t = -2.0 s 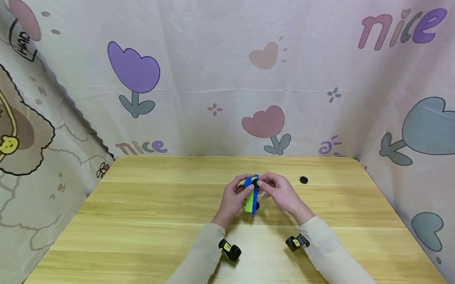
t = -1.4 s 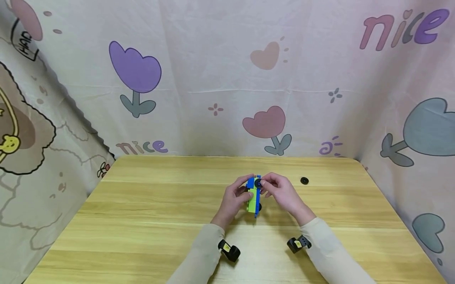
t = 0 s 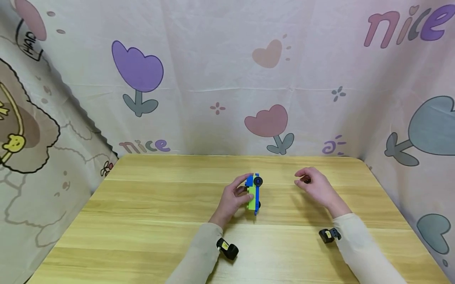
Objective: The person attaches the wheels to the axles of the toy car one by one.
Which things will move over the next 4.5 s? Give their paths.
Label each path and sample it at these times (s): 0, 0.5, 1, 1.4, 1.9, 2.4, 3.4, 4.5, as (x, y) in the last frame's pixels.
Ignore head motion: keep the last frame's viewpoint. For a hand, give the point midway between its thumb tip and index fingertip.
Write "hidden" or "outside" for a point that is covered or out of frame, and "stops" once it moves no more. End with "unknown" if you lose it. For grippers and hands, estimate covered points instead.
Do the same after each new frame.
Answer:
black toy wheel: (306, 180) (306, 180) (306, 180) (307, 180) (306, 181) (303, 183) (294, 190) (281, 196)
right hand: (293, 180) (303, 180) (304, 180) (303, 181) (304, 183) (299, 185) (291, 193) (278, 199)

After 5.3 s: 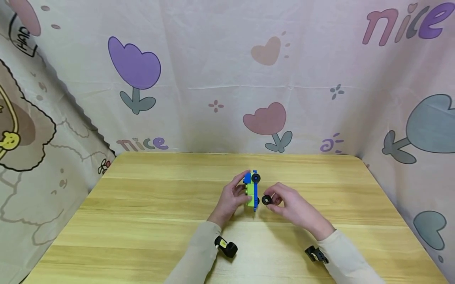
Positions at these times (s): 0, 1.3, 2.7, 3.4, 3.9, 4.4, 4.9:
left hand: (246, 186) (247, 186) (248, 185) (249, 185) (248, 182) (242, 180) (238, 178)
right hand: (262, 203) (253, 204) (256, 200) (256, 201) (257, 200) (259, 200) (260, 203)

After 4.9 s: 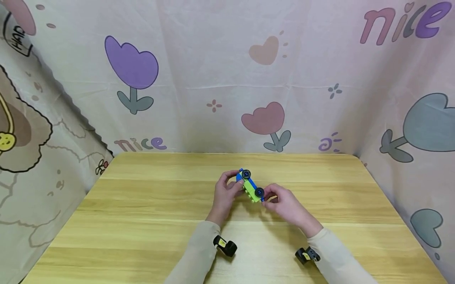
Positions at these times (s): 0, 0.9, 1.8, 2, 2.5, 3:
blue and green toy car: (250, 186) (253, 185) (252, 180) (251, 179) (251, 175) (251, 174)
black toy wheel: (259, 192) (264, 180) (261, 174) (259, 173) hidden hidden
right hand: (259, 202) (268, 186) (261, 182) (260, 179) (261, 174) (261, 175)

